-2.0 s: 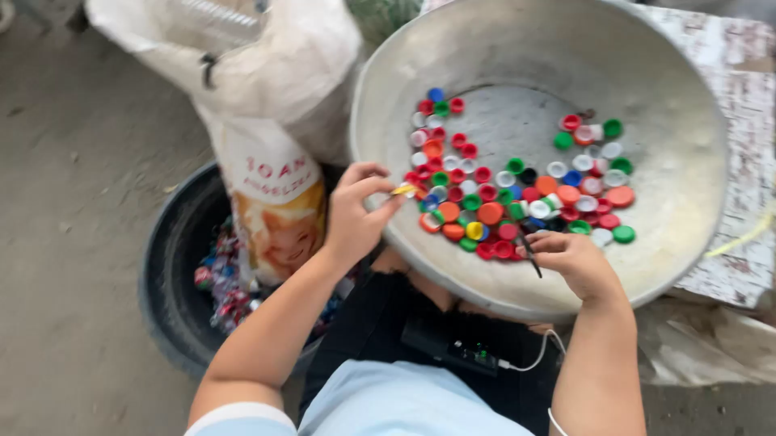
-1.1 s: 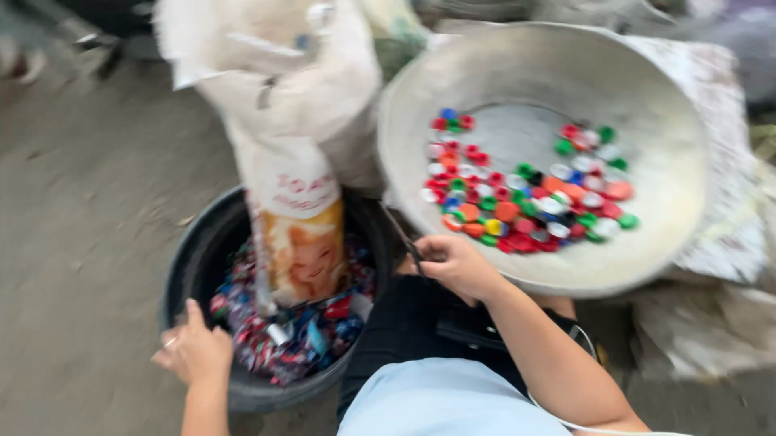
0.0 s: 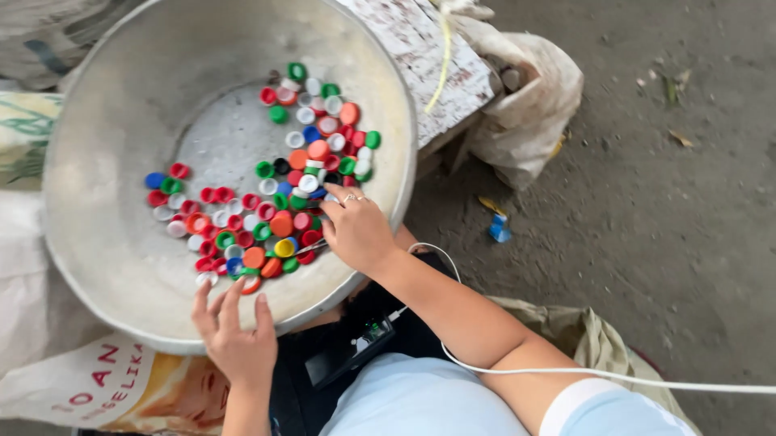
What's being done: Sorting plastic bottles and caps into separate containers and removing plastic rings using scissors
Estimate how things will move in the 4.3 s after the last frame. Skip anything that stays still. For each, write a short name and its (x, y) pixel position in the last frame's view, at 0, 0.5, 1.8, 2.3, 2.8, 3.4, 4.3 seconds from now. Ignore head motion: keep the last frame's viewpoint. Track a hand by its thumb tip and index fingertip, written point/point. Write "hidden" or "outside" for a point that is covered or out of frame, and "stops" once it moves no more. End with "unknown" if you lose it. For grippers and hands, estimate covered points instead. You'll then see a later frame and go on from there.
small metal scissors: (315, 246) (343, 225) stops
stained white sack: (527, 103) (527, 103) (601, 169) (586, 132) (573, 97) (594, 76) (594, 76)
beige woven sack: (582, 339) (582, 339) (582, 339) (582, 339) (582, 339) (594, 363) (652, 182)
left hand: (261, 300)/(243, 280) (262, 294)/(246, 272) (256, 268)/(245, 249) (257, 274)/(246, 255) (270, 307)/(253, 284) (272, 265)/(265, 249) (303, 272)/(288, 253)
right hand: (328, 222)/(324, 205) (514, 111)/(528, 104) (628, 266)/(631, 261) unknown

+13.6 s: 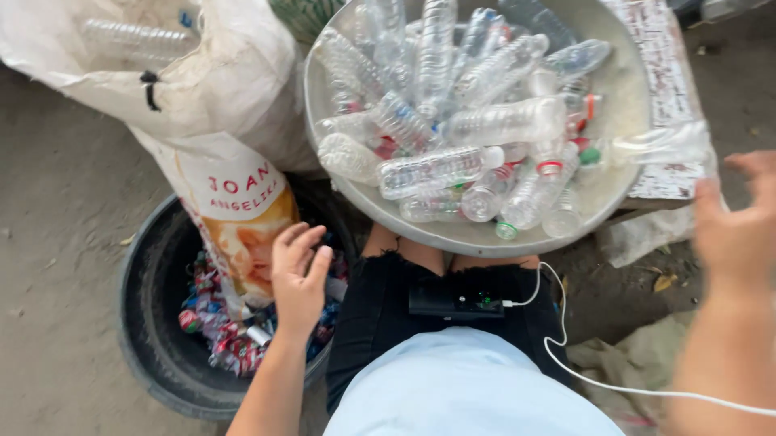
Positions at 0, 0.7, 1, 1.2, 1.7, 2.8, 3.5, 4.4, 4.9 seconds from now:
cloudy ribbed plastic bottle: (352, 160) (352, 159) (346, 171) (331, 179) (452, 201) (476, 215) (472, 225) (452, 217) (388, 164)
left hand: (326, 252)/(321, 231) (371, 166)/(332, 134) (339, 174)/(305, 148) (282, 190)/(262, 174) (381, 204)/(380, 191) (427, 221)/(418, 206) (422, 226)/(423, 218) (392, 222)/(438, 233) (356, 204)/(393, 208)

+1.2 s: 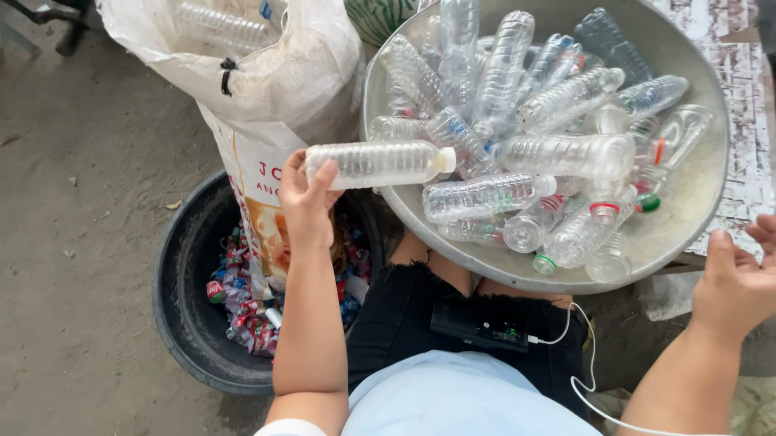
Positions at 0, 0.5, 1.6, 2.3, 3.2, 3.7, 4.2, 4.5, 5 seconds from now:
white bag printed with a face: (267, 200) (267, 200) (267, 200) (267, 200) (267, 200) (267, 200) (267, 200) (267, 200) (287, 191)
cloudy ribbed plastic bottle: (378, 163) (499, 204) (521, 222) (515, 231) (494, 220) (436, 157) (473, 189) (468, 226) (429, 245)
left hand: (330, 167)/(312, 149) (425, 195)/(424, 183) (467, 220)/(460, 203) (462, 224)/(463, 216) (432, 216)/(476, 233) (397, 192)/(433, 202) (428, 202)/(453, 214) (403, 234)/(432, 242) (295, 140)/(271, 115)
right hand: (719, 234)/(760, 217) (598, 196)/(600, 169) (616, 201)/(618, 213) (612, 210)/(608, 224) unknown

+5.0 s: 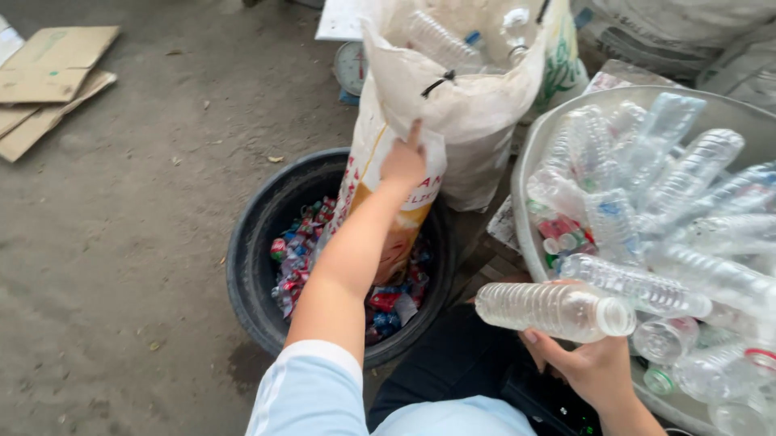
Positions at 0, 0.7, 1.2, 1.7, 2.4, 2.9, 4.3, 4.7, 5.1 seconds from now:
white bag printed with a face: (388, 188) (394, 193) (372, 196) (360, 247) (396, 229) (386, 222) (465, 227) stops
cloudy ribbed plastic bottle: (552, 310) (556, 293) (541, 285) (357, 267) (357, 267) hidden hidden hidden hidden
clear ribbed plastic bottle: (630, 285) (630, 285) (630, 285) (630, 285) (630, 285) (630, 285) (630, 306) (613, 304) (626, 311)
white bottle cap: (700, 306) (700, 306) (700, 306) (700, 306) (700, 306) (700, 306) (701, 329) (687, 328) (705, 330)
left hand: (423, 149)/(416, 119) (406, 121)/(401, 127) (363, 239)/(354, 191) (360, 310)/(337, 271) (344, 274)/(363, 249) (317, 232)/(321, 190) (546, 303)/(567, 263) (525, 296)/(530, 249) (530, 267)/(535, 263)
right hand: (531, 338)/(554, 289) (534, 318)/(552, 270) (517, 315)/(538, 259) (391, 285)/(396, 254) (421, 254)/(419, 234) (455, 234)/(441, 223) (712, 379)/(738, 366) (693, 315)/(672, 312) (708, 315)/(704, 328)

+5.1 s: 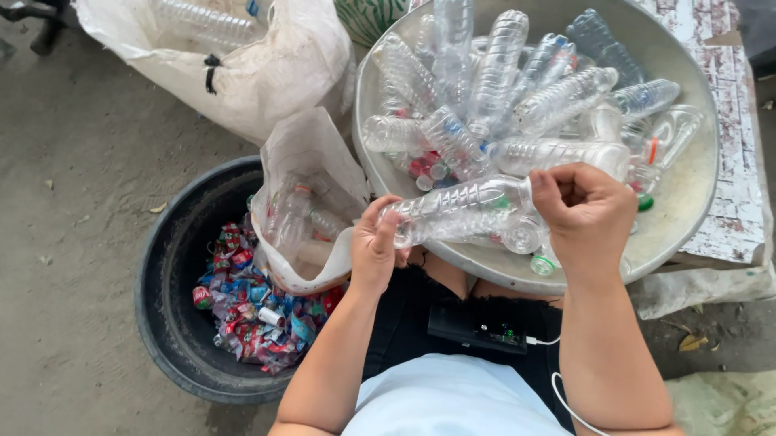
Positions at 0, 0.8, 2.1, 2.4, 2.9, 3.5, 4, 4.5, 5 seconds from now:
clear ribbed plastic bottle: (458, 211) (446, 209) (410, 204) (387, 206) (400, 210) (421, 214) (429, 221) (428, 252) (391, 256)
white bottle cap: (533, 191) (530, 187) (494, 182) (477, 185) (465, 196) (483, 203) (477, 217) (467, 234) (474, 197)
left hand: (388, 209)/(398, 201) (384, 219)/(379, 200) (355, 220)/(357, 211) (358, 243)/(328, 212) (350, 233)/(368, 227) (387, 243)/(382, 213) (454, 228)/(442, 191) (421, 237)/(424, 221) (340, 209)/(372, 200)
right hand: (537, 175)/(540, 188) (532, 180)/(535, 177) (485, 194)/(491, 169) (479, 181)/(476, 172) (469, 190)/(459, 174) (487, 197)/(475, 184) (464, 217)/(451, 214) (426, 232)/(430, 256) (437, 194)/(434, 216)

